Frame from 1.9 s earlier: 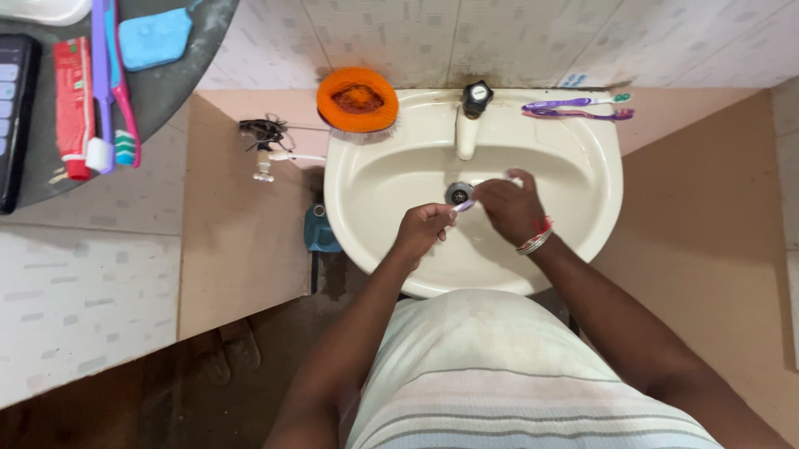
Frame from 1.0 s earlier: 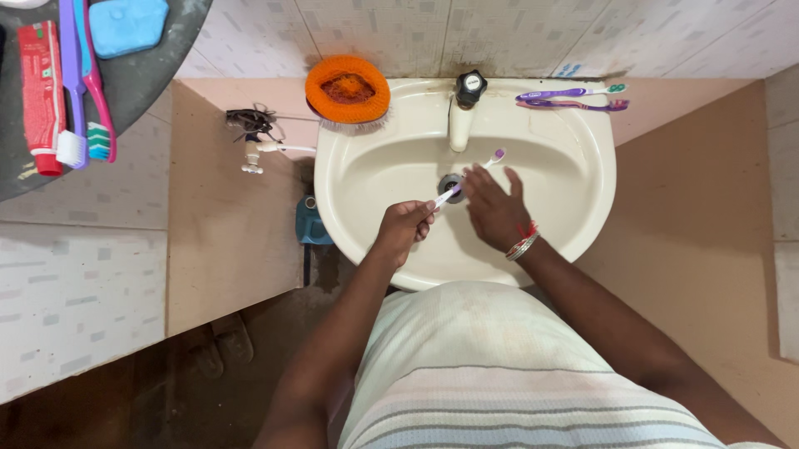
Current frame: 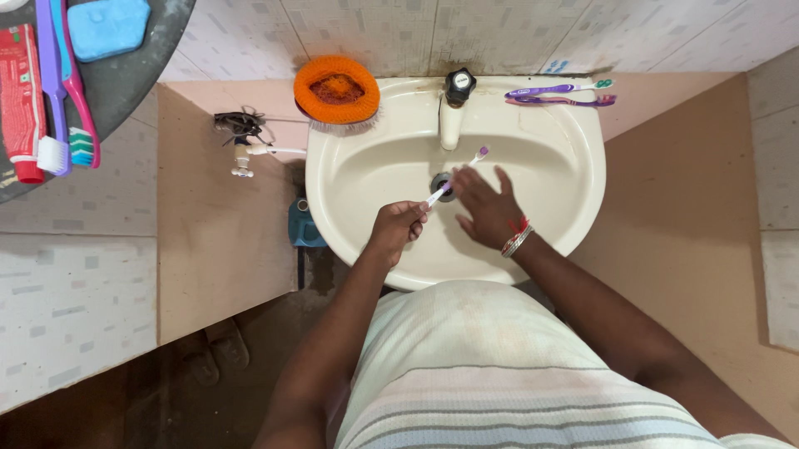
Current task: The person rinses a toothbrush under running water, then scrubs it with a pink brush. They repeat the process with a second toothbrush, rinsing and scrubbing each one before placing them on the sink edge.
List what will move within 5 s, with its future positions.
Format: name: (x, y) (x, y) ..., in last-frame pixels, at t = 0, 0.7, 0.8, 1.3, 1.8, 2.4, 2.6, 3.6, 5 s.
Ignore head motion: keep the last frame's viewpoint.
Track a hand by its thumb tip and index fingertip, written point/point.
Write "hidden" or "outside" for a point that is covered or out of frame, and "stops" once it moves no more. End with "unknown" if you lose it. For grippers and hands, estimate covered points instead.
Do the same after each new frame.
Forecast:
white and purple toothbrush: (448, 186) (449, 182) (453, 181) (451, 184) (452, 180) (446, 187) (443, 187) (442, 193) (347, 97)
orange mesh scrubber: (336, 90) (336, 90) (336, 90) (336, 90) (336, 90) (336, 90) (336, 90) (336, 90) (275, 127)
pink oval scrub brush: (338, 106) (338, 106) (338, 106) (338, 106) (338, 106) (338, 106) (338, 106) (338, 106) (311, 96)
left hand: (425, 205)/(427, 213) (426, 206)/(428, 211) (427, 206)/(428, 210) (426, 208)/(429, 211) (425, 206)/(428, 211) (422, 207)/(424, 213) (421, 208)/(424, 212) (422, 215)/(423, 216) (278, 145)/(278, 136)
right hand: (461, 219)/(454, 180) (457, 213)/(455, 174) (453, 228)/(443, 189) (460, 214)/(457, 175) (451, 224)/(443, 190) (454, 213)/(449, 178) (454, 215)/(445, 187) (454, 194)/(441, 187) (352, 123)/(344, 83)

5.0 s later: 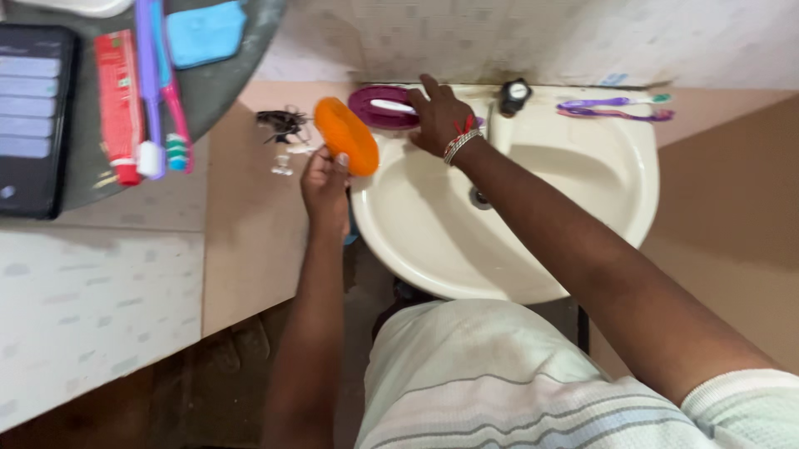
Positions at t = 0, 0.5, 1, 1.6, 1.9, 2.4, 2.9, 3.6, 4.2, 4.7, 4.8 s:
white and purple toothbrush: (412, 110) (481, 131) (541, 195) (522, 206) (534, 195) (552, 205) (530, 182) (506, 203) (488, 208) stops
orange mesh scrubber: (346, 136) (373, 111) (403, 115) stops
pink oval scrub brush: (387, 109) (447, 131) (507, 190) (495, 228) (492, 208) (458, 215) (517, 225) (527, 238) (549, 221) (535, 216) (541, 212)
left hand: (345, 153)/(344, 144) (373, 141)/(370, 123) (460, 185)/(460, 145) (476, 238)/(473, 209) (471, 231)/(474, 194) (456, 227)/(446, 186) (490, 232)/(504, 209) (501, 235)/(500, 219) (468, 229)/(467, 229) (480, 222)/(477, 225) (480, 221)/(478, 224)
right hand: (414, 135)/(411, 96) (459, 165)/(481, 136) (506, 226)/(529, 199) (501, 235)/(498, 208) (513, 221)/(511, 194) (545, 208)/(542, 197) (518, 199)/(520, 193) (532, 214)/(519, 198) (544, 228)/(537, 201) (517, 243)/(526, 195) (517, 236)/(532, 190)

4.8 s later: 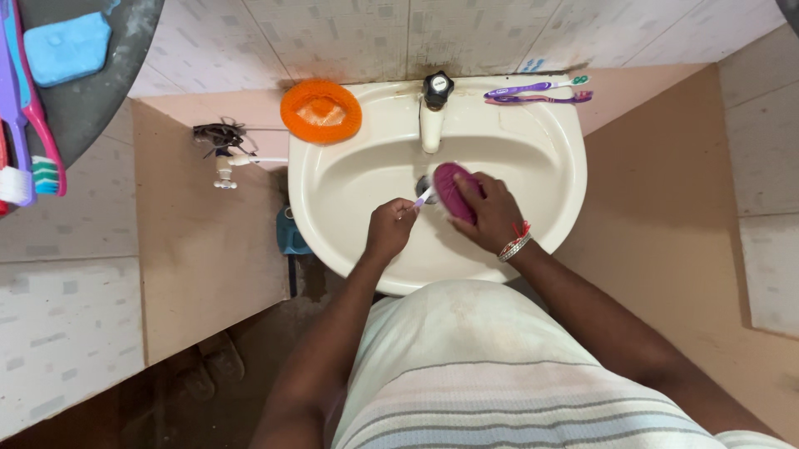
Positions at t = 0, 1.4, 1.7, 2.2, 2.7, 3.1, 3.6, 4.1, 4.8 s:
pink oval scrub brush: (461, 193) (470, 193) (470, 188) (460, 195) (467, 191) (458, 199) (469, 188) (499, 176) (479, 177)
right hand: (453, 220)/(460, 173) (465, 222)/(462, 170) (460, 213)/(463, 164) (455, 214)/(460, 167) (455, 216)/(454, 170) (453, 221)/(452, 177) (456, 214)/(458, 166) (481, 199)/(501, 149) (465, 202)/(479, 153)

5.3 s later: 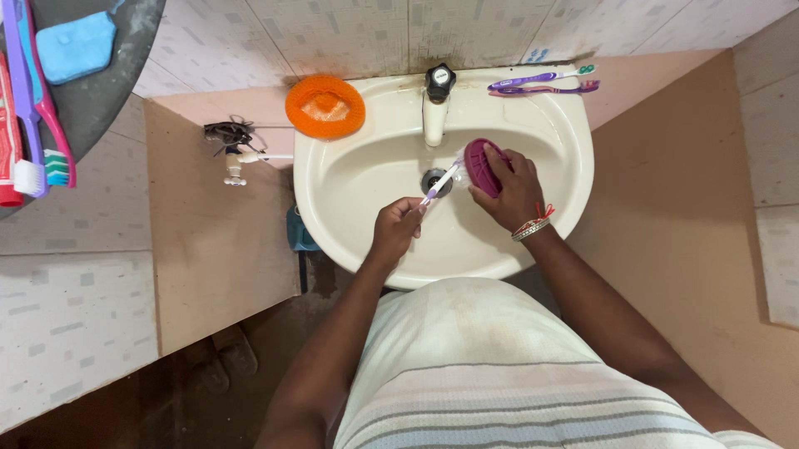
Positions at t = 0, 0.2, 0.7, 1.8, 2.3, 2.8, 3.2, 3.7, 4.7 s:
pink oval scrub brush: (487, 168) (454, 195) (458, 196) (480, 182) (474, 192) (474, 191) (484, 184) (489, 176) (466, 189)
right hand: (469, 192)/(482, 144) (449, 219)/(452, 171) (453, 220)/(457, 173) (470, 210)/(478, 161) (468, 219)/(474, 169) (468, 218)/(476, 169) (474, 212)/(483, 163) (475, 202)/(488, 153) (456, 214)/(468, 164)

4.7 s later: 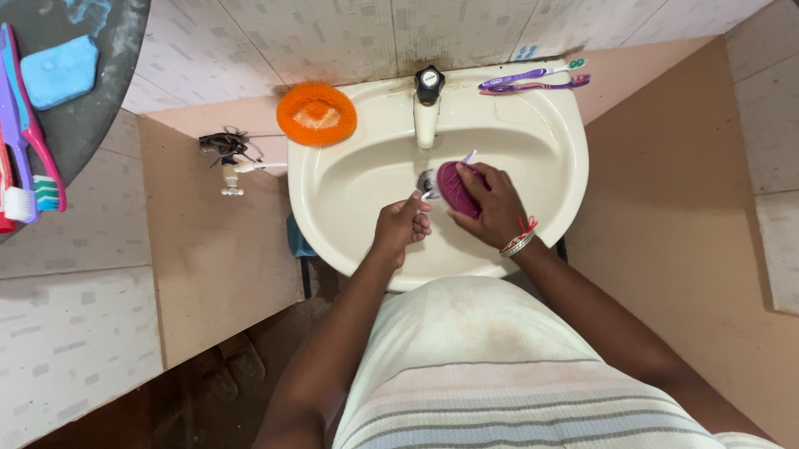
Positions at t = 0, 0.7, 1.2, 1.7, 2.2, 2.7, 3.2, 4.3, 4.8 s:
pink oval scrub brush: (461, 190) (486, 173) (465, 190) (466, 196) (467, 195) (469, 194) (471, 195) (490, 174) (488, 165)
left hand: (418, 194)/(428, 212) (427, 205)/(429, 232) (420, 200)/(423, 229) (417, 198)/(417, 224) (420, 197)/(419, 222) (418, 197)/(416, 223) (416, 197)/(414, 223) stops
right hand: (452, 215)/(461, 165) (472, 200)/(487, 145) (461, 218)/(465, 166) (462, 222)/(464, 172) (463, 219)/(467, 168) (463, 221)/(467, 169) (465, 221)/(468, 170) (476, 201)/(486, 148) (474, 193)/(485, 139)

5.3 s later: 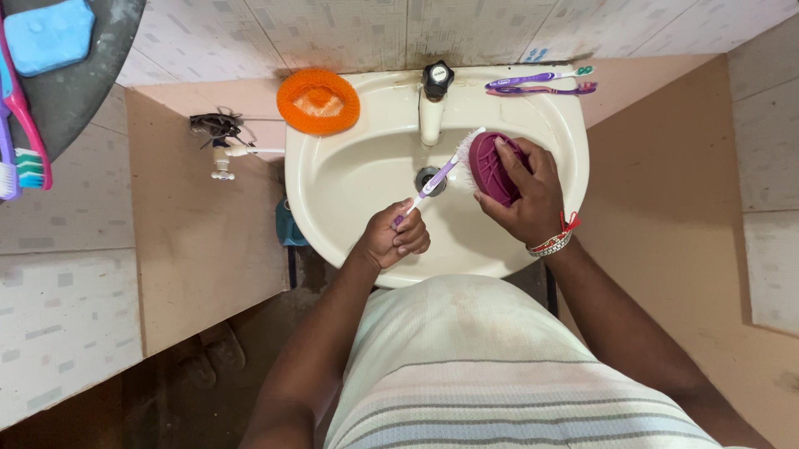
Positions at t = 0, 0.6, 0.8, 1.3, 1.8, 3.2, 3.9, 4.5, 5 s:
white and purple toothbrush: (436, 181) (439, 187) (437, 186) (436, 185) (438, 188) (448, 201) (440, 199) stops
pink oval scrub brush: (496, 168) (484, 178) (467, 199) (469, 197) (477, 185) (492, 182) (464, 208) (469, 200) (463, 206)
left hand: (407, 197)/(395, 230) (417, 199)/(407, 227) (417, 199)/(408, 226) (416, 198)/(407, 224) (419, 200)/(411, 225) (441, 218)/(434, 235) (434, 215)/(430, 226) (431, 217)/(423, 219) (432, 217)/(423, 219)
right hand: (477, 197)/(497, 141) (469, 206)/(481, 153) (460, 225)/(466, 173) (458, 222)/(467, 171) (465, 213)/(477, 161) (479, 207)/(494, 158) (459, 234)/(465, 184) (464, 227)/(472, 177) (458, 233)/(465, 183)

